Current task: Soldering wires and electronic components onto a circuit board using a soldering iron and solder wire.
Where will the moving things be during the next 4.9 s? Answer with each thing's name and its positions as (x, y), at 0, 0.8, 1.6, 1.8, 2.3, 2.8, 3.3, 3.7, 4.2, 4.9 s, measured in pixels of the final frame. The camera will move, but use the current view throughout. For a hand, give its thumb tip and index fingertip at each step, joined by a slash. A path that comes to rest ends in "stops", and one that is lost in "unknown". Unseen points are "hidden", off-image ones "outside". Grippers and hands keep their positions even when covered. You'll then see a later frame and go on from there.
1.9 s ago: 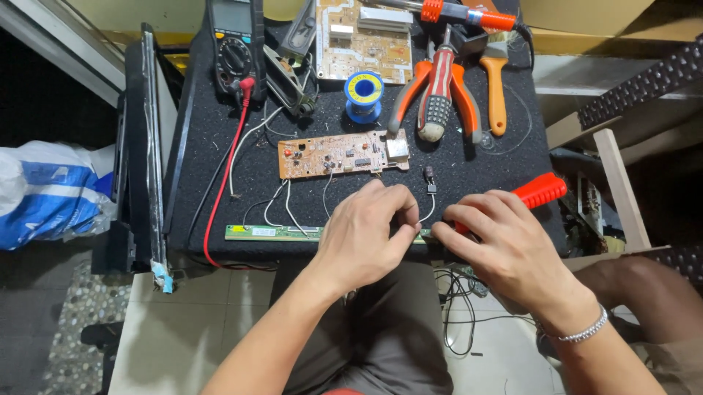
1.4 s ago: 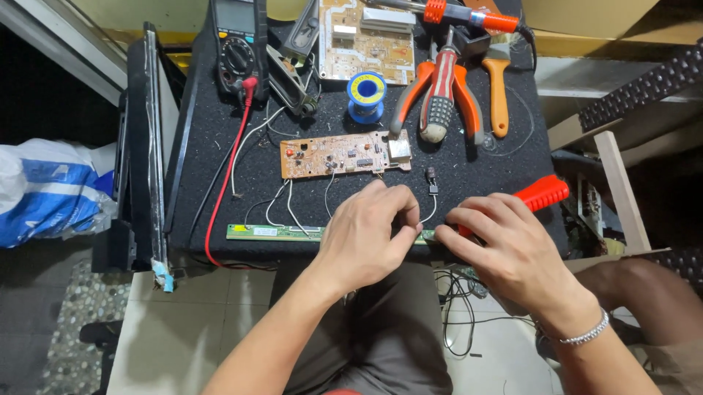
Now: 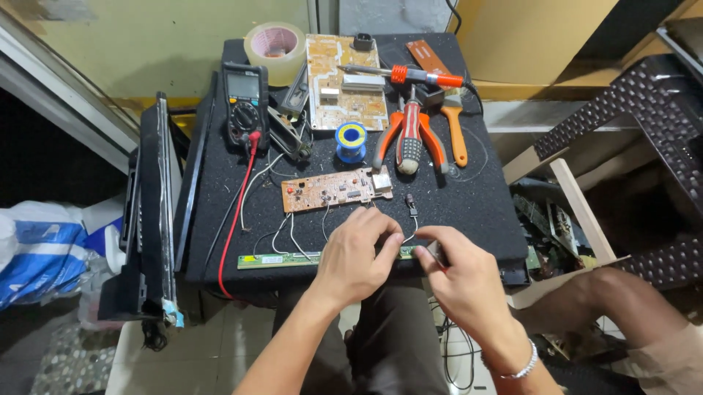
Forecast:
red utility knife: (439, 261) (453, 305) (502, 353) (496, 345) (495, 311) (493, 269) (484, 261) stops
right hand: (420, 253)/(418, 235) (414, 259)/(407, 247) (474, 307)/(475, 303) (469, 308)/(475, 302) (458, 302)/(461, 302) (462, 271)/(436, 262) (448, 260)/(426, 252) (444, 256)/(423, 251) stops

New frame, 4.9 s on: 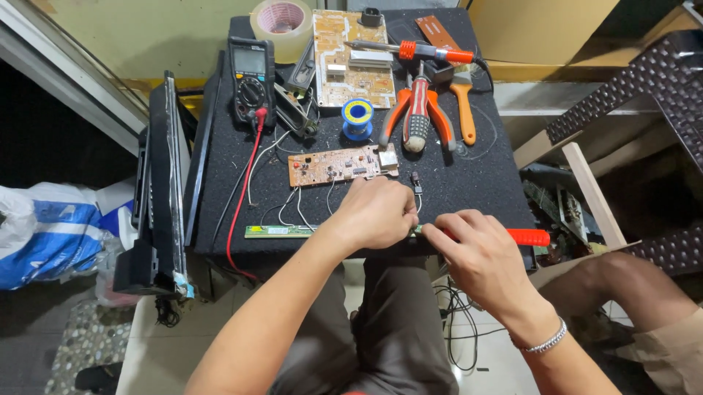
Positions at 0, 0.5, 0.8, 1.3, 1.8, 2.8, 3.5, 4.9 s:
red utility knife: (488, 234) (487, 234) (488, 235) (487, 234) (488, 236) (486, 235) (485, 235) (485, 197)
right hand: (447, 236)/(428, 231) (446, 233)/(428, 228) (448, 235)/(428, 229) (446, 234)/(428, 229) (446, 235)/(429, 227) (446, 235)/(425, 227) (446, 234)/(426, 228) (463, 190)/(454, 175)

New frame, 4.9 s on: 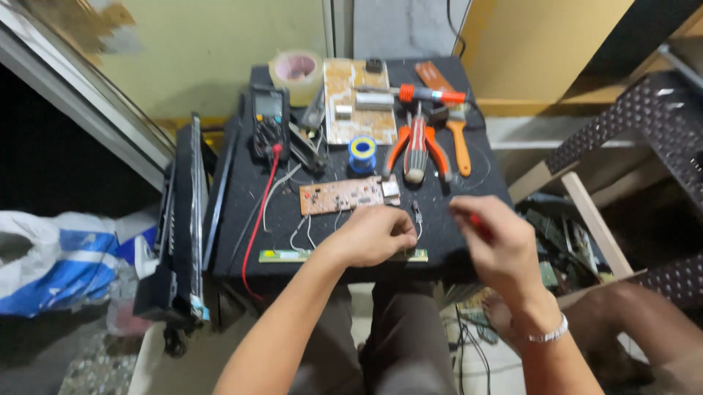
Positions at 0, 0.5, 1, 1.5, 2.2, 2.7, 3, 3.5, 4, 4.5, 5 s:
red utility knife: (479, 224) (442, 214) stops
orange soldering iron: (415, 94) (415, 94) (412, 91) (412, 95) (462, 80) (470, 120) (460, 140) (450, 145) stops
left hand: (414, 240)/(408, 241) (391, 203)/(393, 200) (355, 172)/(350, 176) (366, 171)/(356, 179) (360, 175)/(351, 183) stops
right hand: (457, 217)/(448, 204) (445, 166)/(447, 144) (462, 86)/(440, 106) (453, 88)/(443, 105) (494, 75)/(493, 98) (494, 117)/(488, 124) (481, 130)/(480, 142) (468, 136)/(470, 142) (464, 134)/(465, 142) stops

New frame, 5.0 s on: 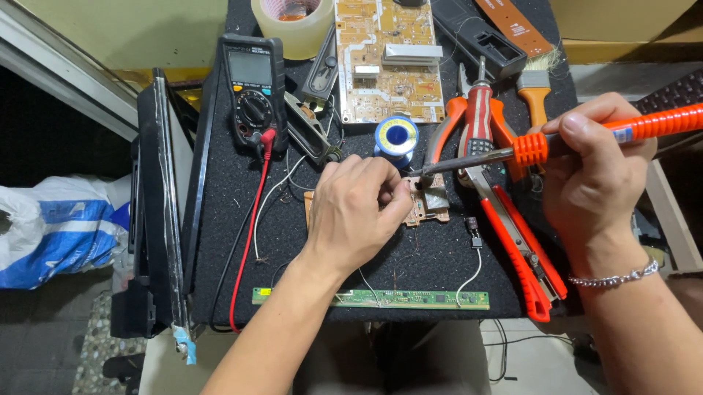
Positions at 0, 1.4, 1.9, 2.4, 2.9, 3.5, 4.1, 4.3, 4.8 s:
right hand: (568, 119)/(564, 129) (561, 121)/(557, 135) (563, 123)/(558, 135) (566, 130)/(562, 141) (562, 129)/(555, 137) (561, 131)/(555, 138) stops

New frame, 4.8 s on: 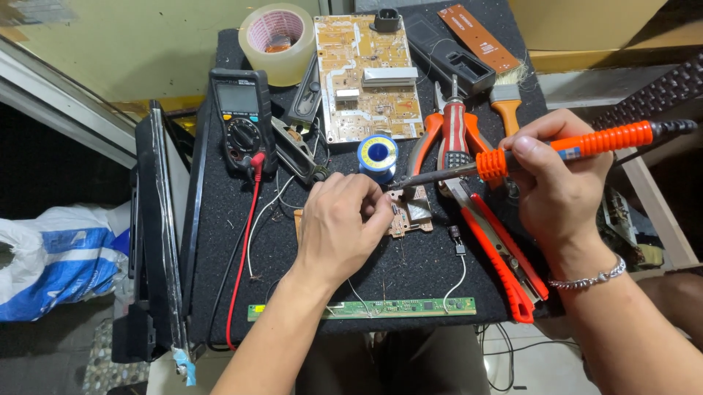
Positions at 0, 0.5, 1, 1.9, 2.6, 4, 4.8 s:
right hand: (520, 143)/(517, 147) (519, 142)/(516, 146) (519, 141)/(515, 147) (523, 142)/(520, 148) (516, 138)/(512, 150) (518, 125)/(508, 145) (515, 128)/(505, 147)

